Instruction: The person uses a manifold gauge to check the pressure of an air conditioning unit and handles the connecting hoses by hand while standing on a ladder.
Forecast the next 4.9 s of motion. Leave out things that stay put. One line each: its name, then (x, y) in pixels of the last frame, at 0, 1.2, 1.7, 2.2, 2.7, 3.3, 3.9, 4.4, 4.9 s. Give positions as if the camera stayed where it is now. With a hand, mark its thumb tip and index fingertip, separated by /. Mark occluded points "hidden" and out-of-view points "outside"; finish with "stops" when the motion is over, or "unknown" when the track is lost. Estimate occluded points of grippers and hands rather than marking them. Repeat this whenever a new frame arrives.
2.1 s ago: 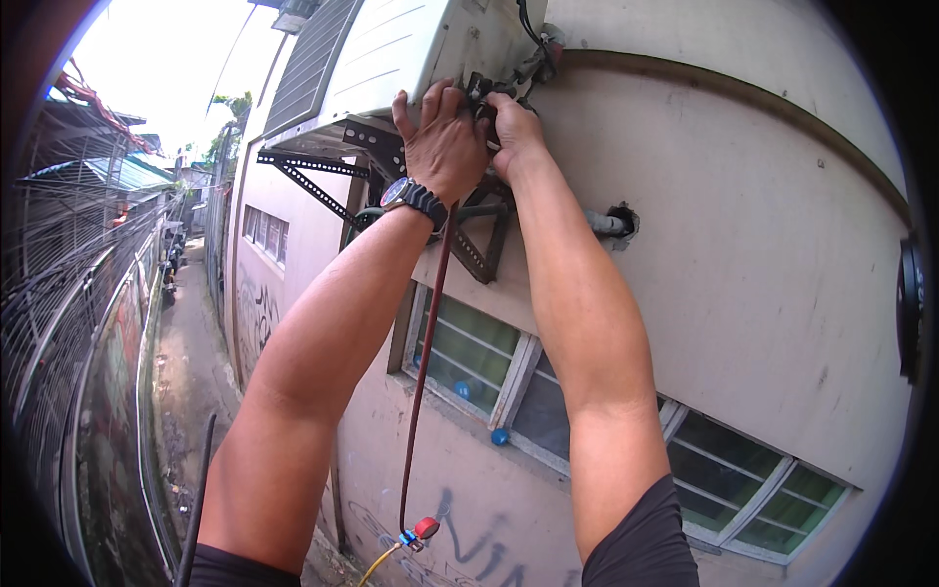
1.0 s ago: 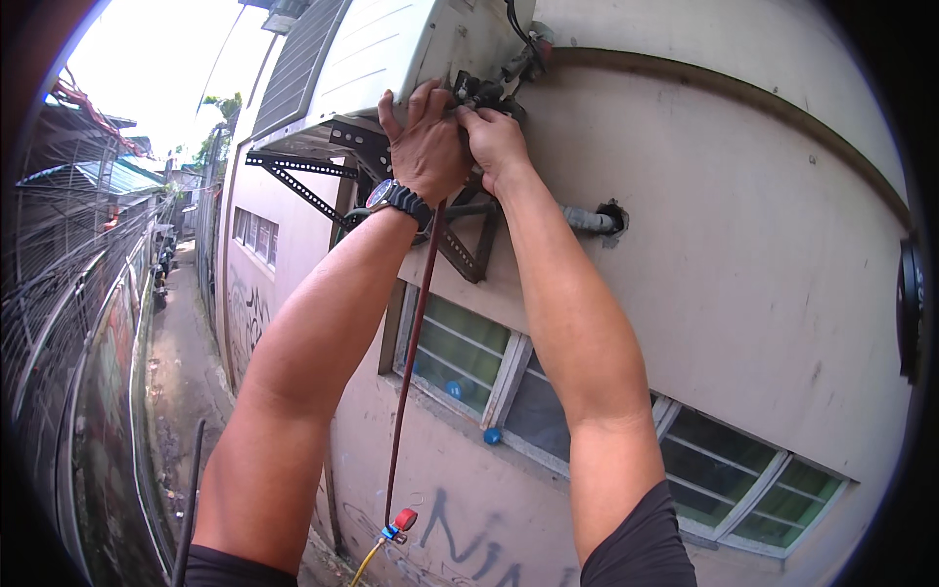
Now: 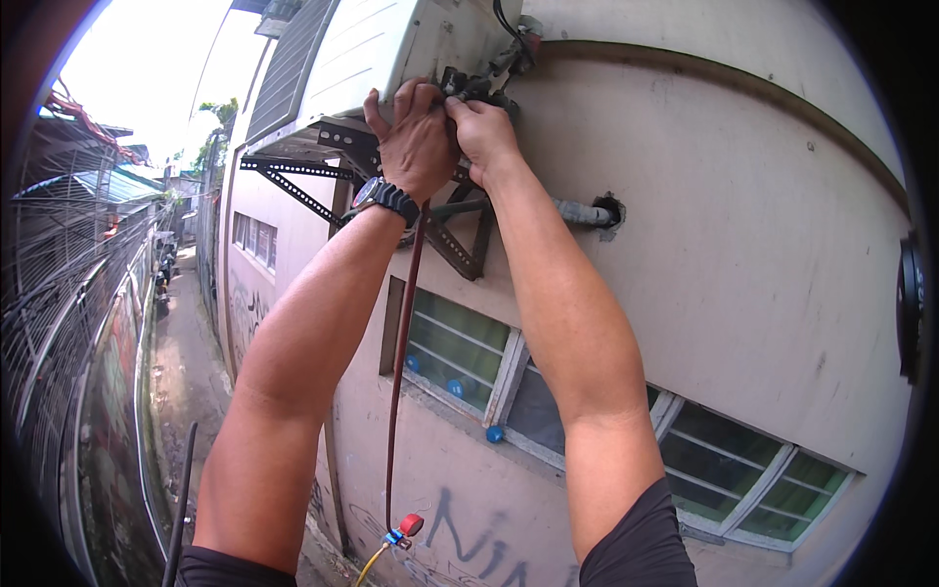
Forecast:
red manifold gauge with short yellow hose: (408, 527) (388, 527) (377, 527) (405, 525) (434, 519) (390, 527) (379, 524) (417, 517) (428, 518)
red refrigerant hose: (401, 352) (389, 357) (382, 357) (395, 354) (416, 354) (389, 358) (378, 361) (404, 359) (412, 358)
right hand: (448, 99)/(440, 108) (459, 93)/(449, 101) (458, 90)/(458, 92) (455, 90)/(456, 92) (462, 86)/(469, 95) (462, 87)/(460, 98) stops

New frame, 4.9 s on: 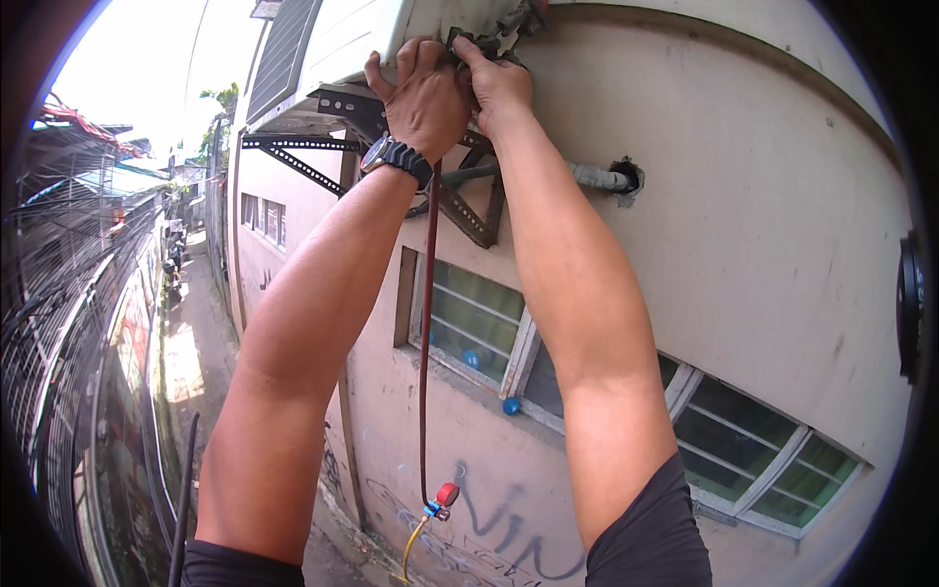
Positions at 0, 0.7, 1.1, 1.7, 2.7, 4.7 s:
red manifold gauge with short yellow hose: (445, 497) (400, 504) (394, 503) (444, 491) (410, 498) (452, 496)
red refrigerant hose: (425, 330) (398, 335) (397, 332) (425, 323) (408, 329) (317, 390)
left hand: (462, 78)/(451, 65) (465, 75)/(452, 64) (464, 76)/(452, 67) (465, 73)/(450, 55) (466, 71)/(453, 55) (425, 496)/(434, 507)
right hand: (464, 42)/(466, 59) (469, 37)/(472, 52) (471, 39)/(464, 56) (464, 41)/(464, 58) (476, 35)/(458, 52) (451, 256)/(459, 254)

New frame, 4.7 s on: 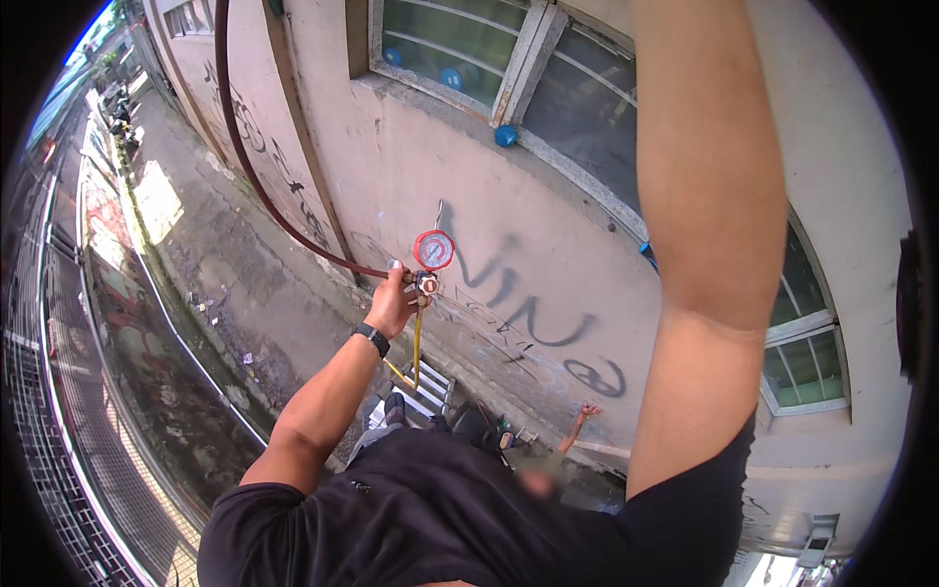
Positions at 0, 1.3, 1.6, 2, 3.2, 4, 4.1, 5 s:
red manifold gauge with short yellow hose: (431, 257) (465, 272) (470, 278) (471, 280) (510, 288) (516, 278) stops
red refrigerant hose: (245, 164) (218, 164) (228, 178) (230, 181) (238, 125) (262, 122) (257, 105) (258, 80)
left hand: (398, 262)/(411, 273) (448, 284)/(469, 287) (454, 291)/(470, 293) (456, 292)/(469, 296) outside/(205, 551) unknown

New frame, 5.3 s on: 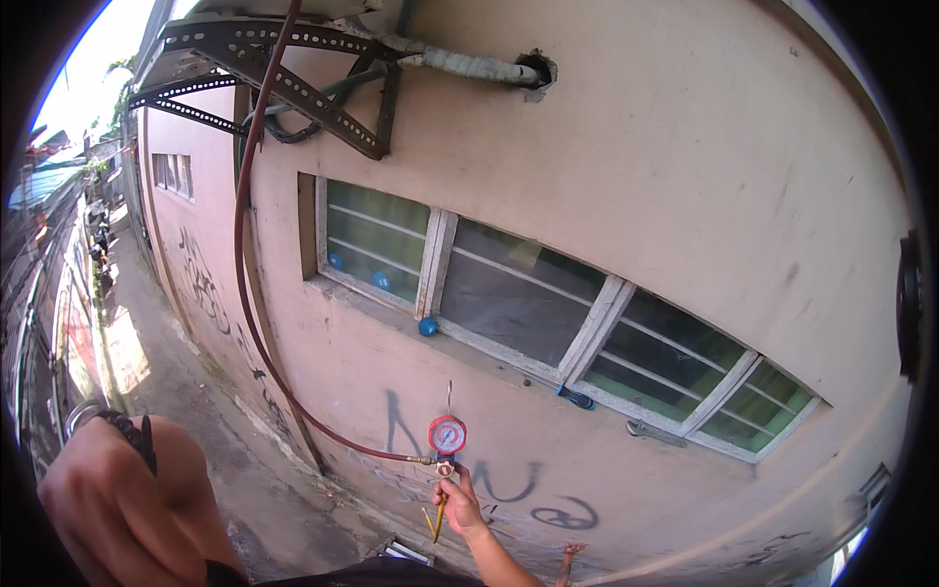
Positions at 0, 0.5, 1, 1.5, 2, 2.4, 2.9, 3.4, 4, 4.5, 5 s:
red manifold gauge with short yellow hose: (448, 439) (441, 425) (441, 409) (447, 417) (446, 429) (443, 429) (439, 432) (436, 433) (419, 440) (423, 457) (427, 468)
red refrigerant hose: (241, 271) (248, 350) (227, 288) (240, 305) (221, 335) (220, 333) (221, 328) (217, 327) (215, 316) (226, 317) (220, 311)
left hand: outside (375, 194)/(382, 175) (439, 453)/(442, 426) (446, 467)/(443, 433) (449, 479)/(438, 456) (447, 479)/(436, 455) (444, 482)/(433, 455) (443, 481)/(432, 456) (431, 487)/(410, 458) (422, 500)/(429, 472) (435, 510)/(427, 481)
right hand: (443, 483)/(447, 465) (440, 470)/(442, 455) (444, 456)/(443, 446) (447, 464)/(447, 450) (447, 477)/(440, 461) (445, 477)/(440, 460) (442, 479)/(437, 461) (440, 476)/(435, 461) (429, 488)/(425, 471) (427, 499)/(422, 486) (427, 510)/(424, 495)

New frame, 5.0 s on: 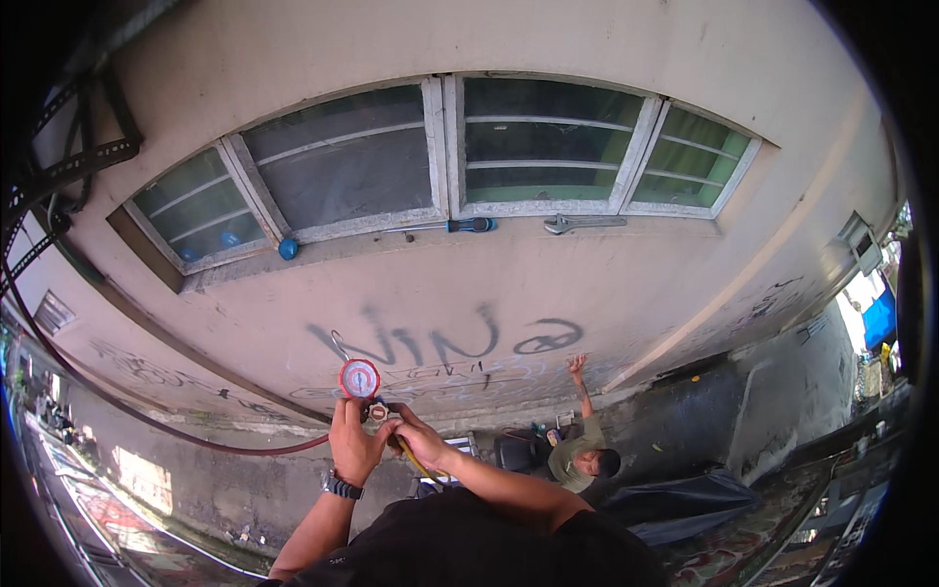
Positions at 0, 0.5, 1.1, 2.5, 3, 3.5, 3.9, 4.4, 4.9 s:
red manifold gauge with short yellow hose: (361, 384) (367, 378) (364, 375) (373, 393) (380, 409) (389, 408) (399, 405) (413, 402) (414, 407)
red refrigerant hose: (110, 401) (159, 419) (165, 419) (196, 431) (154, 416) (147, 395) (154, 318) (159, 257) (133, 310)
left hand: (393, 422)/(365, 400) (388, 416)/(375, 393) (392, 411)/(366, 389) (394, 429)/(381, 405) (378, 444)/(371, 435) (383, 441)/(378, 436) (389, 436)/(384, 433) (127, 343)/(121, 314) unknown
right hand: (393, 423)/(381, 409) (393, 420)/(384, 410) (394, 422)/(383, 405) (394, 437)/(388, 415) (393, 446)/(385, 423) (400, 447)/(391, 424) (409, 445)/(398, 418) stops

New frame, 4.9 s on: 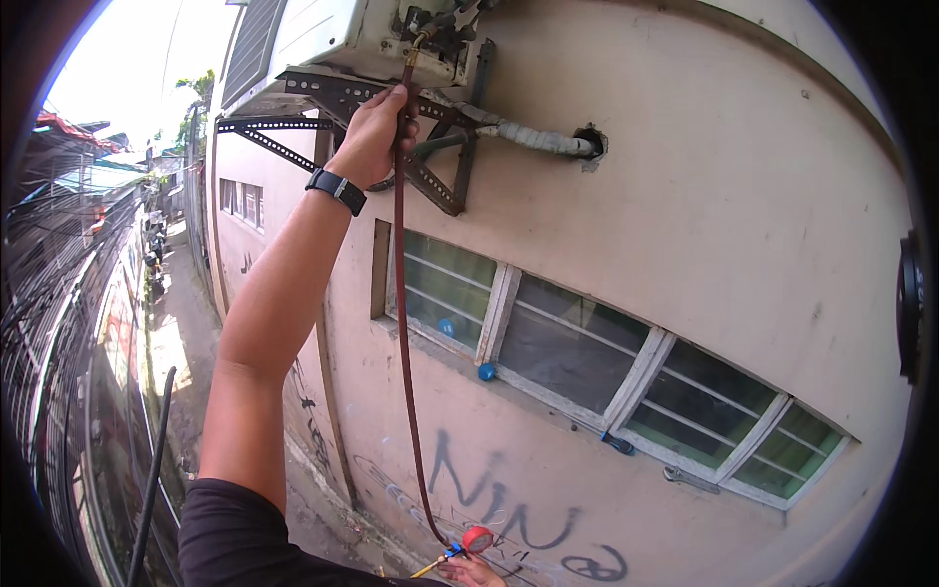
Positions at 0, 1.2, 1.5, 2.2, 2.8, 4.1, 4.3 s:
red manifold gauge with short yellow hose: (474, 542) (480, 532) (471, 523) (472, 521) (454, 512) (478, 524) (471, 522)
red refrigerant hose: (402, 316) (400, 305) (384, 302) (381, 310) (361, 311) (401, 316) (397, 312)
left hand: (402, 87)/(417, 97) (431, 51)/(411, 43) (436, 37)/(415, 30) (433, 29)/(407, 31) (427, 34)/(404, 28) (402, 51)/(399, 32) (408, 44)/(407, 23)
right hand: (449, 559)/(450, 544) (463, 554)/(463, 540) (458, 546)/(456, 534) (450, 541)/(448, 531) (438, 534)/(437, 523) (454, 538)/(453, 533) (451, 538)/(449, 532)

